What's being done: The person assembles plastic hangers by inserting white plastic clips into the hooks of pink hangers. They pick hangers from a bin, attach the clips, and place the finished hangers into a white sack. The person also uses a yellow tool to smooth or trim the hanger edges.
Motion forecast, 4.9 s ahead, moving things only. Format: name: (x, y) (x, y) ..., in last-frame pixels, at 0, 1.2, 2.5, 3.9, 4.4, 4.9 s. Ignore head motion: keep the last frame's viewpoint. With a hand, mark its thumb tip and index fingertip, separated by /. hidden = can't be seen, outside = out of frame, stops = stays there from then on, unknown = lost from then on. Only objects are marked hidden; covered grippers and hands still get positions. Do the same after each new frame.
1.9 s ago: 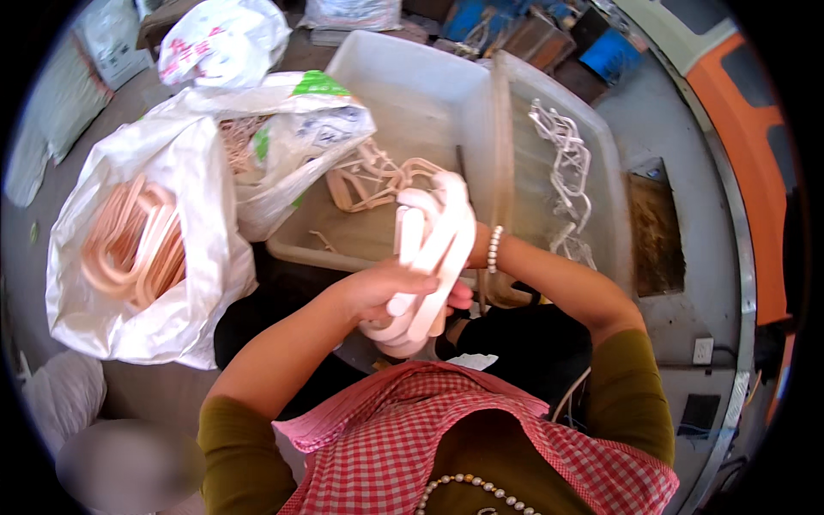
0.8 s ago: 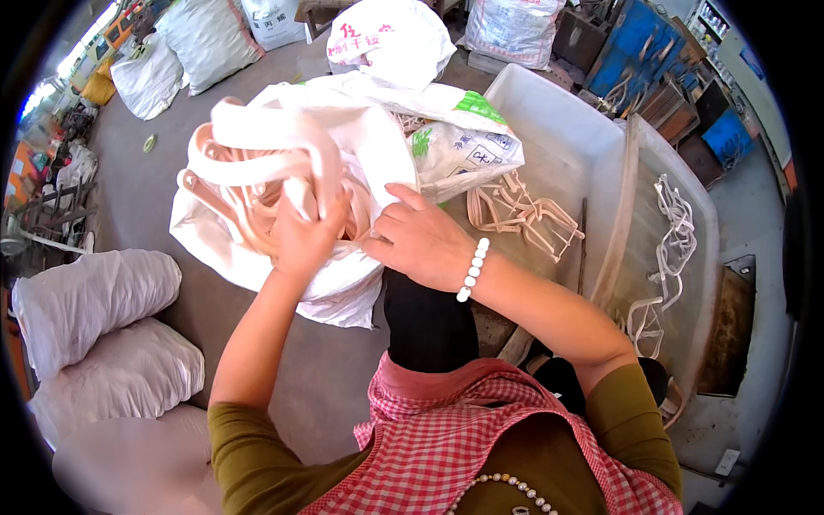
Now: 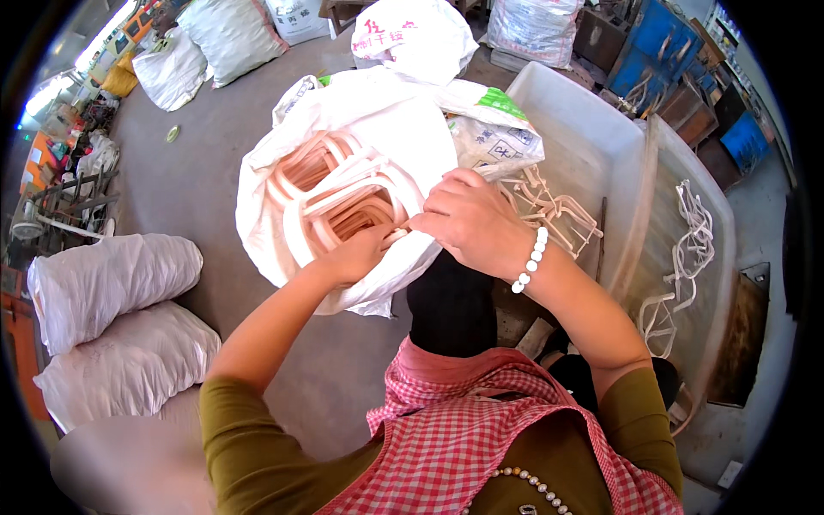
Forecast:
bundle of pink plastic hangers: (350, 206) (348, 179) (335, 193) stops
white woven sack: (348, 200) (328, 186) stops
pair of pink plastic hangers: (566, 221) (566, 221) (573, 237) (592, 257) (594, 237) (554, 236)
left hand: (401, 243)/(402, 226) (205, 196)/(203, 197) (528, 272)/(532, 255) (568, 218)/(554, 221) (572, 214)/(566, 216) (581, 213)/(583, 224)
right hand: (439, 228)/(432, 228) (305, 228)/(299, 190) (591, 220)/(590, 223) (619, 209)/(619, 206) (650, 202)/(644, 203) (591, 206)/(598, 176)

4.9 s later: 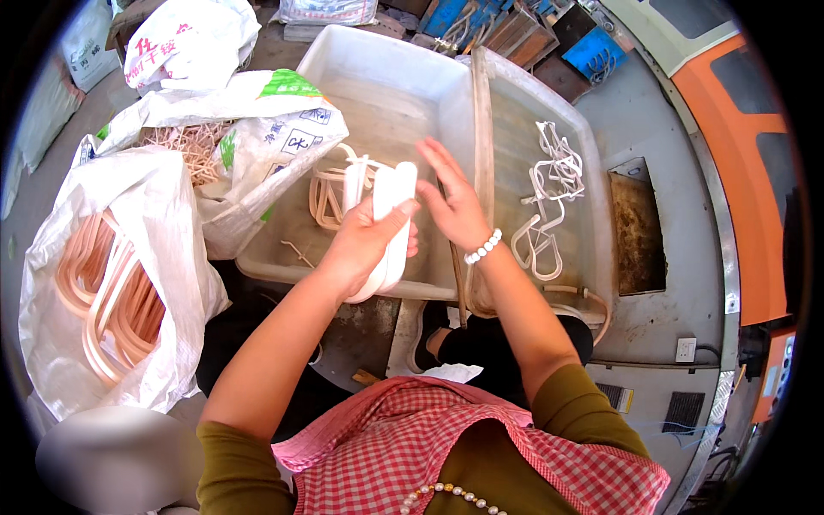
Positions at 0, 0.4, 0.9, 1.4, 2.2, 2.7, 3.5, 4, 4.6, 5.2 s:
pair of pink plastic hangers: (384, 229) (342, 210) (392, 254) (347, 246) (330, 229) (323, 207) (339, 208) (340, 211) (359, 237) (336, 216)
cluster of pink plastic hangers: (335, 191) (335, 191) (335, 191) (345, 190) (400, 196) (461, 187) (491, 223) (517, 206) (489, 236) (470, 240)
thin pale plastic sprues: hidden hidden hidden hidden (405, 177) (419, 178) (464, 202) (462, 140) (483, 165) (458, 158)
left hand: (408, 202)/(416, 212) (403, 236)/(394, 230) (414, 235)/(413, 242) (359, 220)/(362, 230) (339, 190)/(340, 199) (344, 179)/(341, 181) (372, 182)/(386, 185) (358, 179)/(373, 188) (384, 193)/(429, 206) (339, 187)/(387, 184)
right hand: (420, 183)/(421, 143) (466, 201)/(462, 193) outside (328, 193)/(334, 195) (431, 180)/(422, 188) (503, 222)/(491, 213) (606, 239)/(593, 218) (609, 210)/(592, 190) (590, 248)/(574, 216) (581, 220)/(571, 206)

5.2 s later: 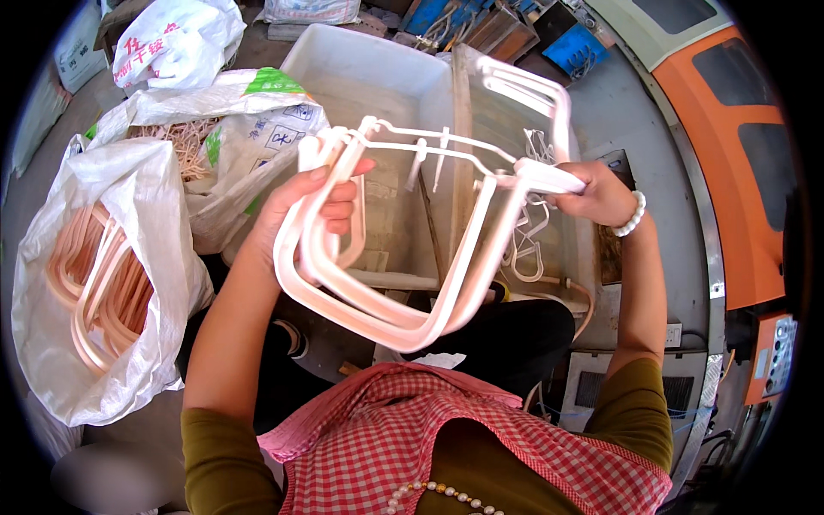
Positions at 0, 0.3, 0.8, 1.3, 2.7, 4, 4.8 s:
pair of pink plastic hangers: (319, 200) (356, 224) (343, 222) (335, 235) (351, 236) (365, 231) (367, 244)
cluster of pink plastic hangers: (444, 212) (478, 192) (387, 219) (390, 230) (385, 232) (387, 230) (395, 250)
thin pale plastic sprues: (435, 144) (415, 195) hidden hidden (339, 175) (339, 209) (458, 199)
left hand: (322, 171)/(367, 170) (395, 226)/(377, 203) (376, 194)/(370, 185) (358, 184)/(363, 196) (399, 227)/(393, 210) (398, 242)/(390, 223) (406, 239)/(398, 220)
right hand: (557, 203)/(546, 191) (560, 166)/(565, 163) (379, 215)/(380, 216) (384, 229)/(383, 217) (377, 255)/(400, 199) (394, 279)/(377, 264) (459, 187)/(441, 185)

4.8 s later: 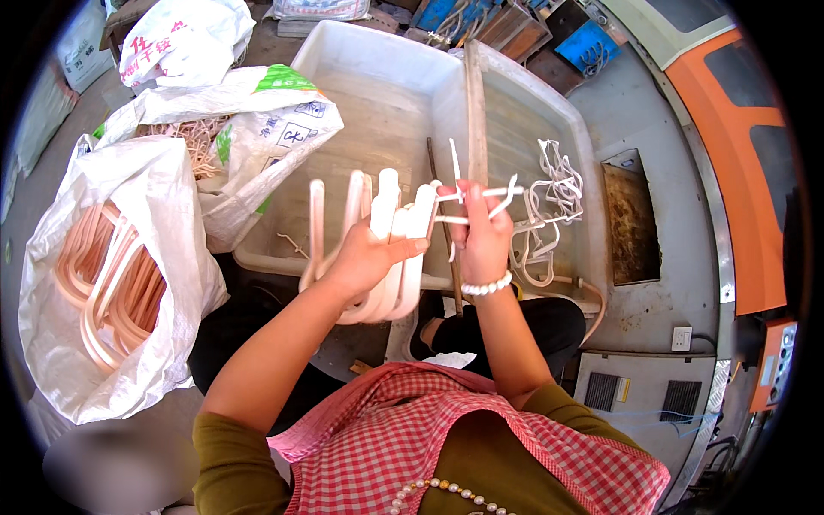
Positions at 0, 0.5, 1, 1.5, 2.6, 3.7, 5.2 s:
white woven sack: (118, 281) (118, 281) (118, 281) (118, 281) (118, 281) (118, 281) (112, 297)
pair of pink plastic hangers: (381, 245) (393, 248) (366, 243) (359, 257) (344, 234) (401, 277) (44, 168)
cluster of pink plastic hangers: (409, 251) (421, 253) (393, 247) (388, 261) (448, 261) (426, 288) (52, 153)
thin pale plastic sprues: (474, 200) (486, 168) (538, 224) hidden hidden hidden hidden
left hand: (420, 240)/(413, 220) (429, 268)/(425, 240) (406, 239)/(401, 228) (396, 229)/(392, 224) (337, 187)/(349, 182) (376, 261)/(464, 286) (108, 170)/(97, 133)
right hand: (475, 188)/(457, 185) (494, 147)/(477, 153) (585, 240)/(551, 214) (331, 137)/(349, 93) (451, 254)/(436, 244) (407, 286)/(384, 268) (151, 125)/(161, 147)

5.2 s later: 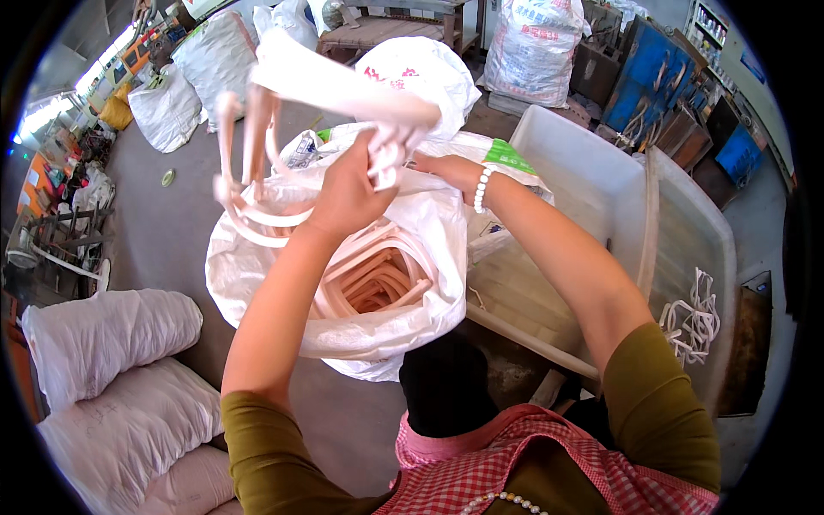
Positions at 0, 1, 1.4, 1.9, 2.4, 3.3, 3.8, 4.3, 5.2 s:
white woven sack: (345, 273) (365, 248) (371, 234) (376, 244) (390, 249) (368, 234) (370, 238) (363, 245) (373, 242)
pair of pink plastic hangers: (322, 142) (332, 217) (292, 193) (311, 196) (328, 189) (286, 186) (300, 198) (314, 202) (359, 188)
cluster of pink plastic hangers: (335, 135) (391, 198) (339, 184) (363, 190) (391, 188) (350, 191) (350, 200) (352, 202) (406, 199)
left hand: (396, 180)/(388, 145) (385, 250)/(395, 230) (346, 247)/(357, 223) (362, 247)/(375, 224) (377, 253)/(401, 230) (367, 258)/(379, 227) (367, 253)/(370, 218) (376, 218)/(361, 191) (303, 195)/(289, 179)
right hand: (414, 158)/(411, 178) (366, 102)/(376, 102) (375, 85)/(379, 80) (335, 106)/(342, 94) (352, 141)/(367, 135) (316, 101)/(329, 90) (393, 111)/(404, 119) (420, 173)/(417, 169) (396, 181)/(403, 167)

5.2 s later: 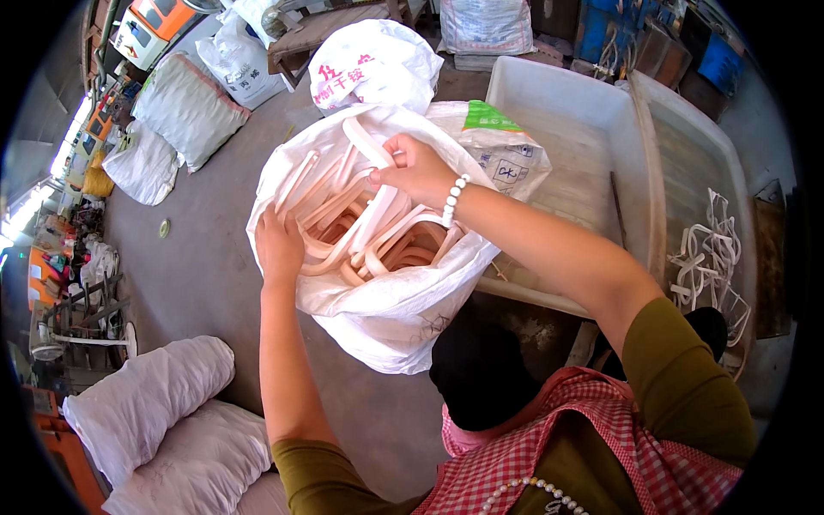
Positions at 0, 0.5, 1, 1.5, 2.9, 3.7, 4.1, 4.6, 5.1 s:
white woven sack: (371, 242) (381, 241) (415, 199) stops
single pink plastic hanger: (379, 174) (473, 126) (614, 161) (671, 221) (717, 292) (715, 285) (708, 291) stops
left hand: (289, 217)/(271, 204) (296, 237)/(287, 216) (458, 219)/(455, 182) (654, 275)/(652, 254) (692, 324)/(695, 315) (690, 320)/(691, 311) (682, 324)/(685, 315) stops
right hand: (374, 178)/(378, 161) (480, 153)/(484, 136) (612, 201)/(612, 182) (746, 303)/(743, 293) (714, 299)/(713, 300) (717, 308)/(716, 303) (701, 296)/(700, 297) (701, 302)/(698, 303) (707, 309)/(701, 309)

